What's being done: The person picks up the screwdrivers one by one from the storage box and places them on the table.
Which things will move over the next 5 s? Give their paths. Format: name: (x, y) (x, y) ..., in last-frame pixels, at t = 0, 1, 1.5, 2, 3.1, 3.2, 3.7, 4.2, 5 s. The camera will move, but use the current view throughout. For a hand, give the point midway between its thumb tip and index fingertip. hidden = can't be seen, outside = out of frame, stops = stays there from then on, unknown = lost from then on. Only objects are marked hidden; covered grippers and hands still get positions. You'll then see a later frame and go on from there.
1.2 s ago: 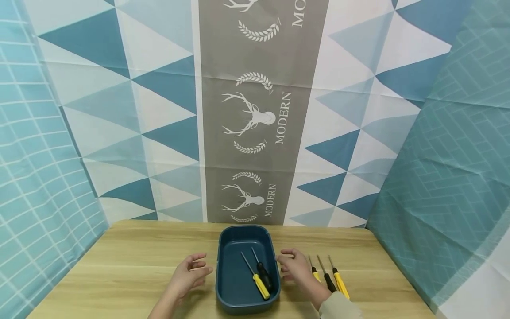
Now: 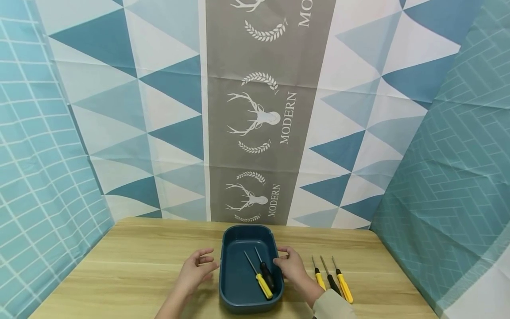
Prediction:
left hand: (210, 259) (230, 254) (245, 259) (253, 266) (255, 279) stops

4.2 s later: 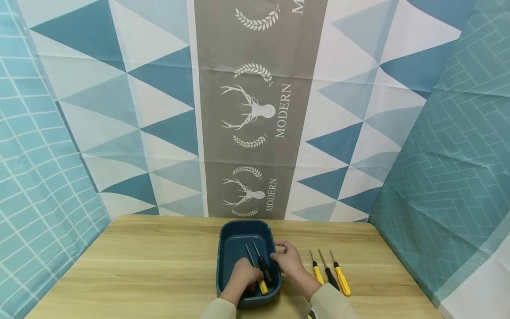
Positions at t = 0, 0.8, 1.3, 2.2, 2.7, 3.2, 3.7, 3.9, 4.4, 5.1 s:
yellow-handled screwdriver: (257, 270) (258, 271) (257, 270) (251, 253) (240, 249) (233, 247) (224, 249) (221, 249) (213, 250) (201, 255)
left hand: (252, 278) (251, 277) (249, 276) (248, 261) (236, 256) (228, 255) (220, 256) (216, 256) (207, 257) (195, 262)

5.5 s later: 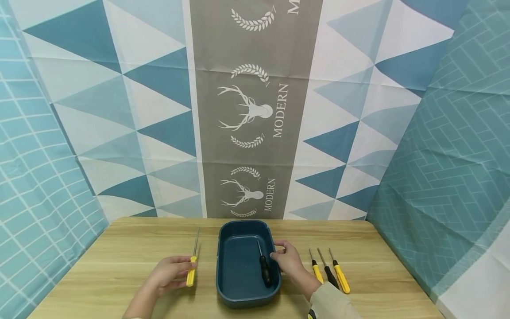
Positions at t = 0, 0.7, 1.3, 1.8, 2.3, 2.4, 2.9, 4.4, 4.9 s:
yellow-handled screwdriver: (194, 259) (183, 263) (172, 267) (163, 271) (159, 274) stops
left hand: (187, 266) (176, 270) (165, 274) (157, 278) (152, 282) (152, 282) (152, 283) (149, 275) (155, 258)

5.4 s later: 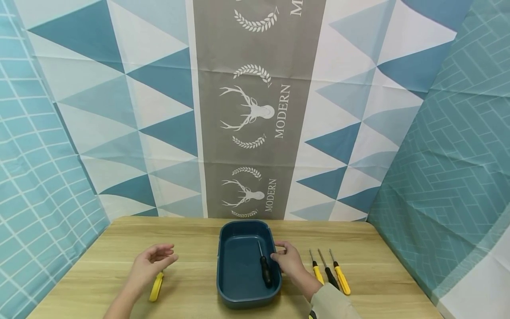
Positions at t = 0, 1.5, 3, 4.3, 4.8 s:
left hand: (168, 252) (209, 246) (248, 253) (259, 262) (259, 266)

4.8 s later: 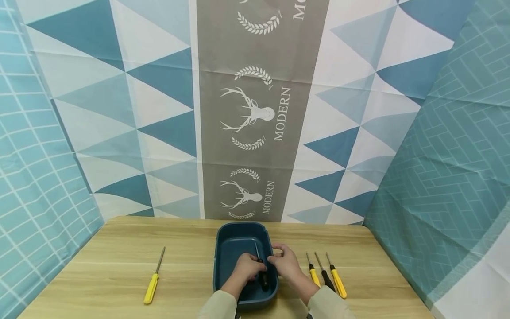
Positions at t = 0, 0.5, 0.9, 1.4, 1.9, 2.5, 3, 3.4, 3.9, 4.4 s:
black-handled screwdriver: (261, 265) (261, 265) (261, 265) (258, 262) (257, 258) (252, 254) (249, 252) (244, 251) (239, 252) (235, 251)
left hand: (257, 268) (260, 272) (255, 270) (250, 267) (253, 265) (247, 260) (245, 259) (240, 257) (234, 258) (230, 256)

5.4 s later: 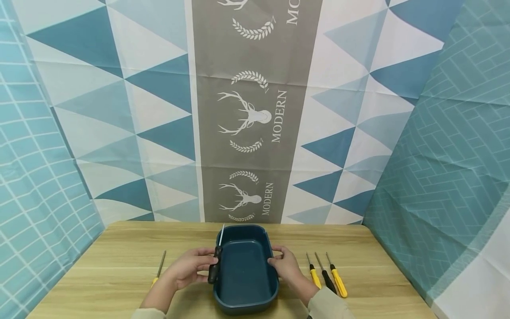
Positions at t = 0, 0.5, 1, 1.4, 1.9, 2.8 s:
black-handled screwdriver: (217, 253) (209, 254) (199, 256) (194, 257) (186, 259) hidden
left hand: (212, 257) (202, 260) (191, 261) (186, 263) (178, 265) unknown

